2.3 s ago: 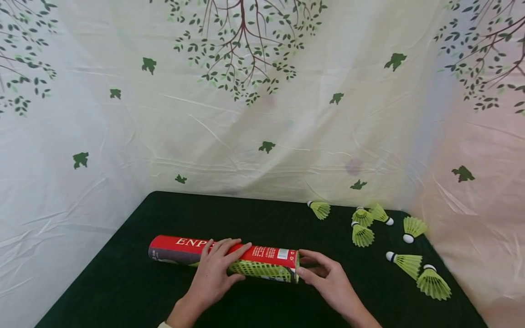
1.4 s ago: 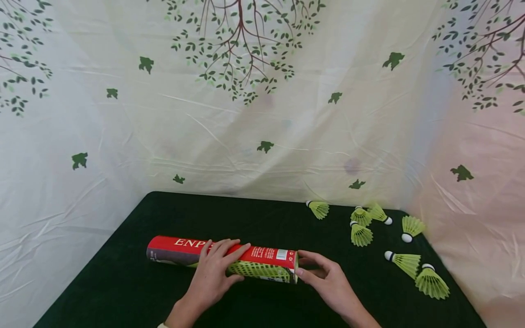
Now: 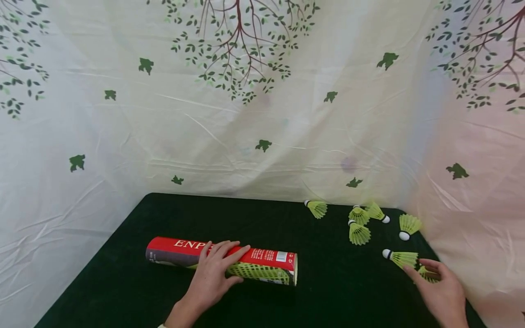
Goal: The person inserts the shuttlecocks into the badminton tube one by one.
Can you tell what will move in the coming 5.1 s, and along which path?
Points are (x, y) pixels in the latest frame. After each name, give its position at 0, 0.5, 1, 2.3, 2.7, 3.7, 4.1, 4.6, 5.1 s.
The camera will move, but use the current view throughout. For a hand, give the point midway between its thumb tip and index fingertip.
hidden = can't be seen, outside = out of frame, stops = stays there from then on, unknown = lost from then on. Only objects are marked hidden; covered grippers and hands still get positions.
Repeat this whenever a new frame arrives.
yellow shuttlecock: (428, 274) (440, 274) (432, 257) (419, 249) (384, 244) (318, 260) (310, 261) (308, 257) (306, 256)
right hand: (416, 261) (435, 269) (434, 261) (431, 252) (395, 245) (323, 252) (311, 252) (310, 252) (304, 252)

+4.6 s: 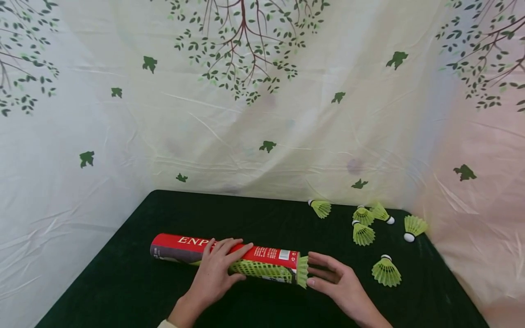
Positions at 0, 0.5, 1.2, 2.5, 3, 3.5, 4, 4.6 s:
yellow shuttlecock: (386, 272) (386, 272) (386, 272) (387, 271) (401, 270) stops
right hand: (309, 263) (303, 262) (300, 263) (394, 264) (412, 263) (414, 269) (410, 270) (409, 266)

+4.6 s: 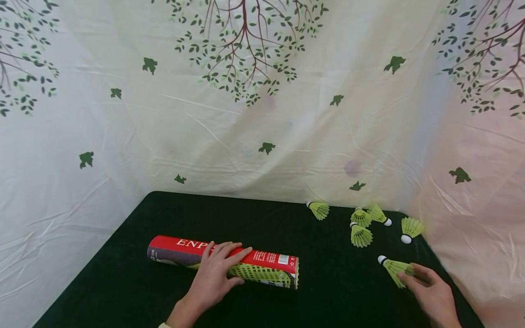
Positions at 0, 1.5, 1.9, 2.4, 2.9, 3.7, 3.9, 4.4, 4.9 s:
yellow shuttlecock: (395, 270) (312, 276) (304, 276) (302, 275) (300, 273) (300, 273) hidden hidden hidden
right hand: (406, 267) (323, 264) (310, 262) (305, 262) (305, 261) (301, 263) (301, 263) (300, 264) (316, 257)

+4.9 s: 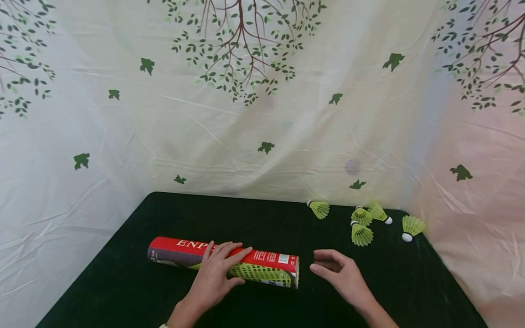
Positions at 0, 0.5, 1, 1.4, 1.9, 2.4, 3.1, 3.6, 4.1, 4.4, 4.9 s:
yellow shuttlecock: (361, 234) (361, 234) (362, 232) (363, 232) (362, 230) (363, 230) (364, 238) (356, 252) (329, 277) (312, 284) (301, 278)
right hand: (315, 256) (361, 238) (367, 234) (368, 231) (364, 230) (366, 230) (371, 235) (364, 247) (340, 270) (320, 273) (308, 266)

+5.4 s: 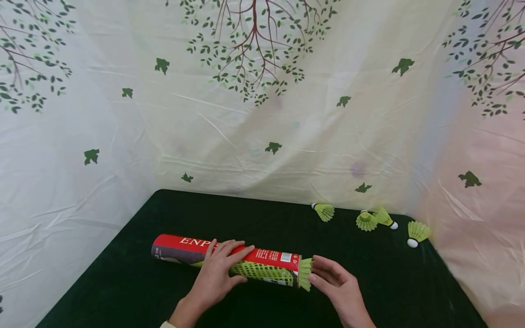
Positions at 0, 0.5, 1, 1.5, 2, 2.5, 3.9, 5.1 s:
right hand: (313, 263) (308, 264) (303, 262) (305, 262) (304, 262) (301, 262) (328, 217) (330, 210)

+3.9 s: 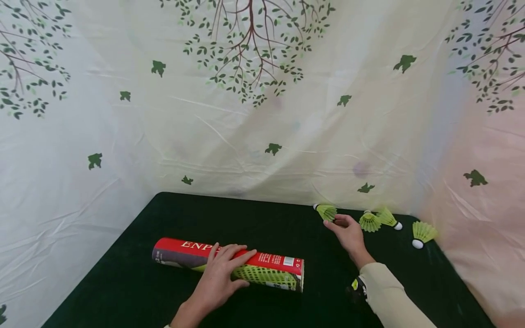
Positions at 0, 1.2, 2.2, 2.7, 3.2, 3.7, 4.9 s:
yellow shuttlecock: (326, 211) (326, 212) (327, 234) (334, 261) (323, 279) (310, 276) (305, 274)
right hand: (331, 219) (332, 211) (339, 230) (348, 257) (338, 274) (324, 270) (315, 265)

